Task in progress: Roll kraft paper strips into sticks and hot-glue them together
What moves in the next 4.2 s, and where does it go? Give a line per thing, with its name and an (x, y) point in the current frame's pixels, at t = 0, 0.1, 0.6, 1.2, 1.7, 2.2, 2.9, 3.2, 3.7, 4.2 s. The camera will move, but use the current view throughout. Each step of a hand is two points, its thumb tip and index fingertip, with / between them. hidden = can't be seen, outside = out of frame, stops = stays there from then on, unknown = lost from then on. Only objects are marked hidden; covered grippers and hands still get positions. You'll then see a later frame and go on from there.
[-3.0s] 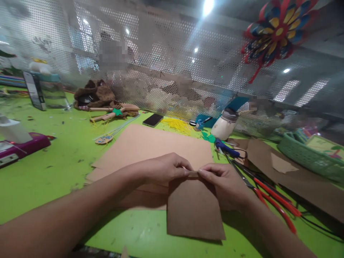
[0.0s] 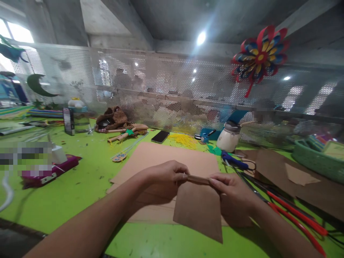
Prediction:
brown kraft paper piece: (198, 206) (199, 206) (225, 217) (198, 225) (196, 212) (196, 216) (196, 218) (196, 218) (196, 213) (194, 213)
left hand: (188, 180)/(187, 185) (188, 180)/(186, 184) (201, 190)/(202, 192) (197, 173)/(201, 181) (190, 188)/(193, 192) (192, 192)/(197, 192) (192, 191)/(196, 197) (193, 193)/(193, 198) (190, 188)/(193, 190) (191, 189)/(190, 192)
right hand: (208, 182)/(207, 191) (209, 180)/(208, 189) (217, 196)/(204, 180) (209, 196)/(205, 203) (205, 189)/(199, 192) (206, 194)/(196, 192) (201, 193)/(195, 188) (201, 192)/(197, 195) (200, 187)/(198, 194) (195, 188)/(195, 193)

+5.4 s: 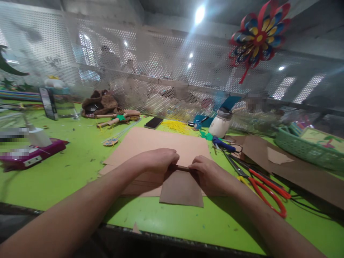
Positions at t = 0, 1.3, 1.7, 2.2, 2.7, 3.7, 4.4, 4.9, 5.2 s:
brown kraft paper piece: (182, 186) (182, 190) (181, 186) (181, 188) (183, 187) (181, 186) (183, 186) (181, 182) (191, 180)
left hand: (170, 170)/(172, 169) (190, 165)/(179, 171) (187, 166)/(182, 172) (185, 168)/(184, 171) (185, 167)/(187, 170) (174, 168)/(177, 168) (176, 166)/(173, 167) (174, 162)/(173, 163) (180, 160)/(178, 163)
right hand: (194, 175)/(189, 176) (192, 167)/(187, 165) (197, 168)/(188, 157) (190, 166)/(190, 172) (192, 167)/(190, 172) (193, 170)/(191, 176) (193, 168)/(198, 176) (194, 169)/(197, 176) (208, 152)/(199, 154)

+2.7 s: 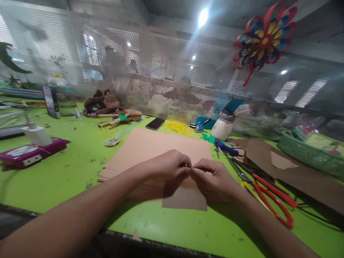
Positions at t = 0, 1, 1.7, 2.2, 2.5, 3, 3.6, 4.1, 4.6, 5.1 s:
brown kraft paper piece: (185, 191) (183, 190) (185, 190) (183, 186) (194, 185) (191, 182) (188, 191) (184, 191) stops
left hand: (187, 170)/(189, 173) (176, 170)/(179, 171) (178, 168)/(175, 170) (176, 164)/(175, 166) (183, 163)/(180, 166) (197, 177)/(201, 184) (183, 161)/(186, 166) (179, 168)/(179, 170) (184, 171)/(181, 173) (180, 173)/(177, 174)
right hand: (195, 171)/(192, 175) (196, 173)/(193, 179) (196, 172)/(201, 180) (197, 172)/(199, 180) (212, 156)/(202, 157) (207, 177)/(200, 175) (194, 171)/(190, 176) (189, 170)/(185, 172) (186, 173)/(183, 172) (187, 174)/(183, 174)

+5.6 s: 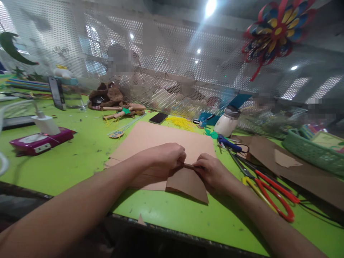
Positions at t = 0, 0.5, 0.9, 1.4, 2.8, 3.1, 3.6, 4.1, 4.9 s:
brown kraft paper piece: (187, 183) (188, 184) (188, 183) (187, 184) (190, 179) (194, 177) (200, 170) (199, 168) (200, 174)
left hand: (178, 166)/(178, 168) (179, 166)/(179, 167) (178, 169)/(179, 167) (177, 170)/(179, 169) (198, 160)/(192, 165) (198, 159)/(196, 161) (199, 157)/(200, 159) (192, 164)/(200, 161) (195, 162)/(201, 164)
right hand: (196, 168)/(191, 170) (199, 172)/(193, 171) (200, 173)/(192, 171) (200, 172)/(194, 172) (204, 158)/(197, 152) (206, 152)/(201, 150) (207, 152)/(202, 155) (206, 157)/(203, 155) (207, 160)/(204, 161)

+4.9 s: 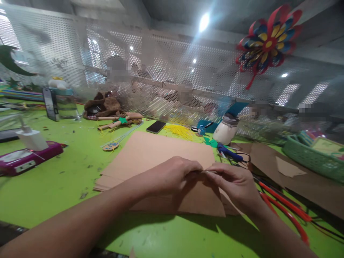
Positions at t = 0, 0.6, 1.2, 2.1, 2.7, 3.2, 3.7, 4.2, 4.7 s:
brown kraft paper piece: (202, 193) (201, 188) (204, 188) (202, 188) (192, 189) (206, 219) (197, 187) (191, 200) (186, 199)
left hand: (196, 179)/(202, 180) (187, 174)/(187, 179) (186, 175)/(185, 181) (193, 171)/(192, 175) (190, 169)/(188, 172) (197, 184)/(198, 187) (194, 172)/(198, 174) (189, 177)/(191, 180) (185, 179)/(183, 180)
right hand: (209, 176)/(206, 178) (208, 170)/(206, 171) (210, 168)/(207, 169) (206, 167)/(204, 172) (217, 171)/(204, 158) (210, 191)/(199, 177) (209, 182)/(201, 180) (194, 178)/(191, 183) (189, 181)/(186, 181)

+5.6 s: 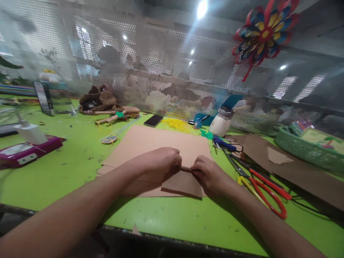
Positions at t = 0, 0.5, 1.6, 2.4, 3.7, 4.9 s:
brown kraft paper piece: (183, 182) (183, 182) (183, 184) (176, 179) (191, 170) (192, 173)
left hand: (173, 169)/(177, 173) (172, 170)/(177, 172) (179, 169)/(177, 172) (187, 160)/(171, 167) (187, 163)/(191, 165) (185, 162)/(181, 168)
right hand: (195, 171)/(190, 174) (198, 174)/(193, 176) (197, 175)/(195, 179) (195, 170)/(188, 167) (198, 160)/(197, 162) (203, 157)/(203, 161)

